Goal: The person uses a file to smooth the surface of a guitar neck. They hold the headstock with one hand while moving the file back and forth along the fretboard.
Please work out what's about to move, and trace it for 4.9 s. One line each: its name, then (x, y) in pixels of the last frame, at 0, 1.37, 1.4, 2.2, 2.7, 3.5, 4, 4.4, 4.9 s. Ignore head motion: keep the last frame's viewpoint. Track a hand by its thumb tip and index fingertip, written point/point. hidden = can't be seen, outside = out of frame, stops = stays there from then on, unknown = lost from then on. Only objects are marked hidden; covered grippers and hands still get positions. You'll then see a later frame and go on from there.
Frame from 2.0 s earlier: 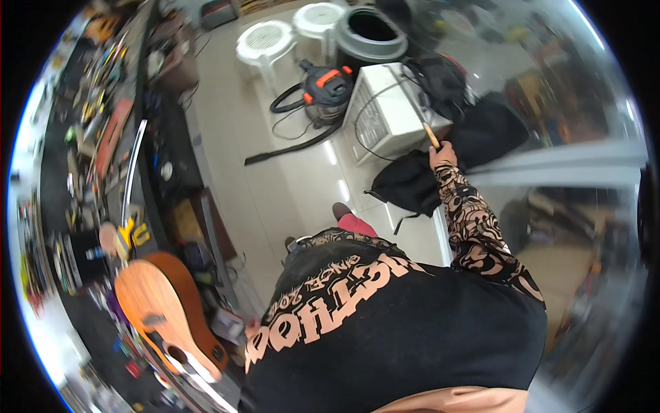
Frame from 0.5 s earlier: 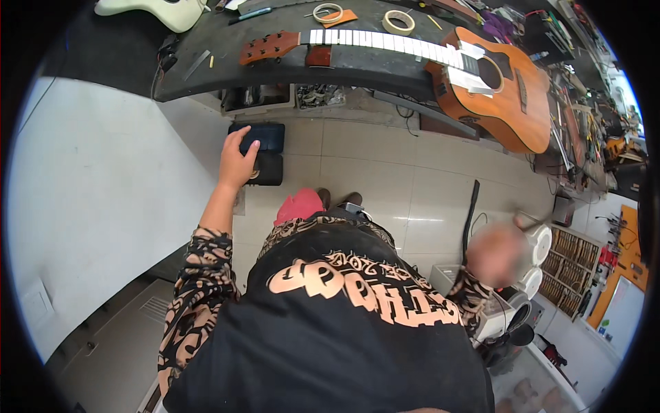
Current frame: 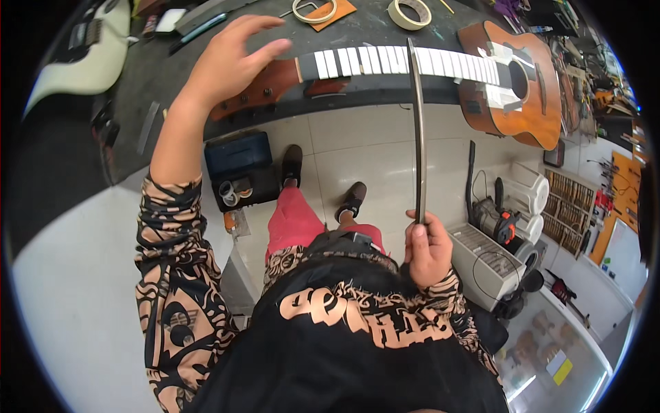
long metal file with wooden handle: (420, 139) (358, 148) (358, 148) (358, 109) (351, 87) (360, 86) (375, 96) (396, 142) (396, 148)
left hand: (281, 42)/(277, 19) (320, 83)/(317, 54) (320, 83)/(317, 54) (317, 80)/(305, 37) (287, 67)/(285, 33) (244, 63)/(284, 47) (271, 81)/(301, 60) (276, 81)/(306, 61) (276, 84)/(306, 64)
right hand: (416, 225)/(408, 213) (355, 232)/(362, 208) (356, 233)/(362, 209) (354, 181)/(361, 156) (357, 157)/(359, 127) (358, 161)/(364, 133) (368, 168)/(376, 141) (368, 230)/(376, 208) (368, 232)/(376, 210)

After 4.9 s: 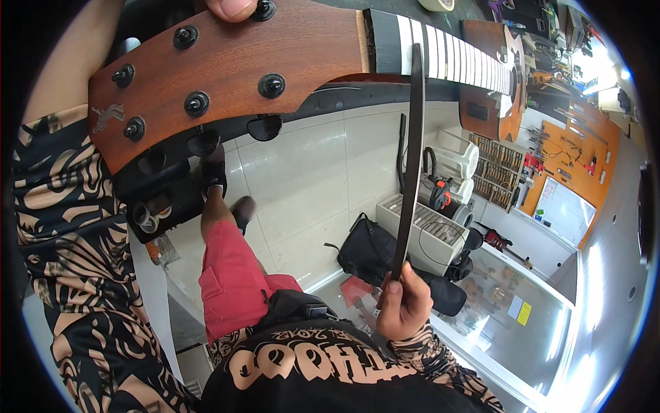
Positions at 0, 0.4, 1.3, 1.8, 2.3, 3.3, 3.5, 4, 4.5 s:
long metal file with wooden handle: (414, 170) (417, 131) (413, 92) (418, 72) (451, 129) (414, 108) (417, 92) (392, 109) (369, 160)
left hand: (248, 65)/(298, 28) (243, 70)/(291, 34) (247, 79)/(291, 44) (251, 83)/(295, 48) (251, 85)/(292, 50) (243, 73)/(285, 40) (246, 65)/(285, 35) (206, 34)/(245, 19) (202, 40)/(261, 17)
right hand: (389, 281)/(402, 258) (398, 258)/(410, 228) (407, 198)/(421, 155) (426, 155)/(439, 110) (419, 249)/(437, 215) (395, 257)/(405, 229) (412, 194)/(426, 156) (396, 236)/(405, 204) (383, 282)/(394, 259)

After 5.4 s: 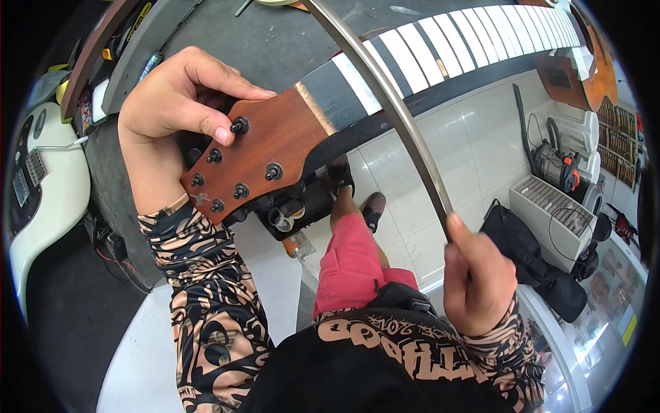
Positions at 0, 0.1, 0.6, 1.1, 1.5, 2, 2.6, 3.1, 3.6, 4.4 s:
long metal file with wooden handle: (404, 119) (420, 152) (414, 129) (419, 120) (404, 83) (495, 123) (452, 150) (440, 159) (404, 97) (402, 74)
left hand: (219, 151)/(261, 99) (219, 152)/(263, 96) (218, 152)/(260, 99) (223, 146)/(265, 94) (228, 142)/(271, 93) (219, 137)/(259, 88) (213, 123)/(248, 77) (207, 126)/(242, 81) (206, 121)/(238, 74) (235, 112)/(266, 72)
right hand: (450, 253)/(448, 213) (459, 283)/(461, 258) (457, 265)/(458, 233) (459, 258)/(459, 226) (458, 197)/(443, 153) (483, 250)/(497, 213) (461, 279)/(470, 257) (456, 282)/(461, 263) (437, 178)/(428, 129) (447, 170)/(439, 114)

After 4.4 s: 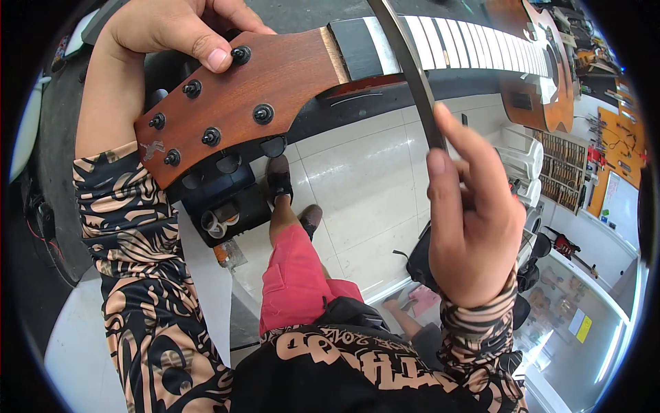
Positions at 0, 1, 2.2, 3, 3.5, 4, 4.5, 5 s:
long metal file with wooden handle: (412, 70) (452, 137) (427, 56) (426, 53) (452, 119) (459, 132) (428, 38) (464, 141)
left hand: (218, 69)/(259, 40) (240, 66)/(282, 37) (246, 70)/(292, 35) unknown
right hand: (438, 168)/(440, 114) (430, 268)/(442, 244) (442, 158)/(457, 111) (450, 154)/(462, 108) (444, 261)/(460, 227) (436, 275)/(452, 243) (451, 116)/(459, 76) (440, 288)/(453, 265)

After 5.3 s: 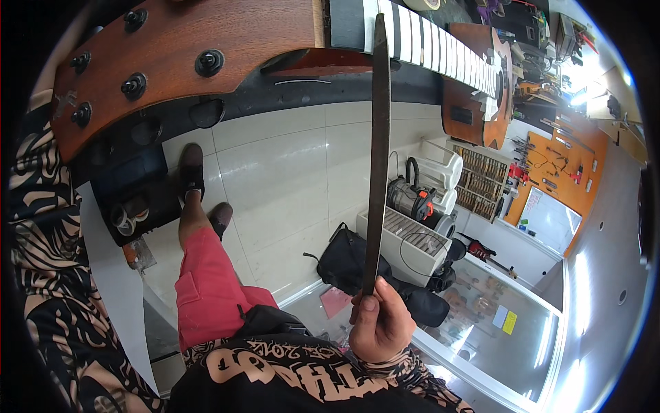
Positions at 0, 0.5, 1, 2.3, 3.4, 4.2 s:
long metal file with wooden handle: (379, 160) (389, 151) (383, 74) (372, 57) (365, 161) (350, 135)
left hand: (217, 11)/(274, 4) (219, 1)/outside (206, 3)/outside (183, 19)/(241, 4) (97, 54)/(173, 11) (137, 23)/(203, 4)
right hand: (362, 298)/(371, 280) (367, 293)/(377, 271) (374, 208)/(389, 166) (376, 159)/(390, 107) (353, 300)/(365, 281) (360, 285)/(376, 255)

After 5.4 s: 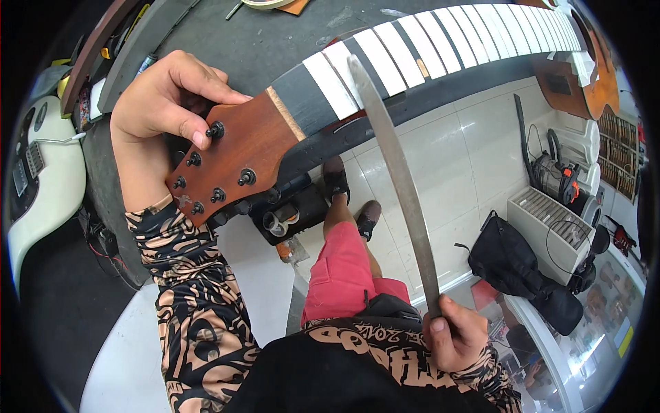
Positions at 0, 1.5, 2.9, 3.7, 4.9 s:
long metal file with wooden handle: (405, 191) (340, 87) (332, 74) (408, 57) (408, 179)
left hand: (193, 162)/(240, 103) (197, 172)/(249, 111) (203, 176)/(256, 117) (211, 178)/(262, 121) (187, 139)/(231, 86)
right hand: (428, 323)/(434, 297) (402, 194)/(378, 117) (384, 183)/(369, 114) (440, 156)/(425, 87) (431, 319)/(435, 288)

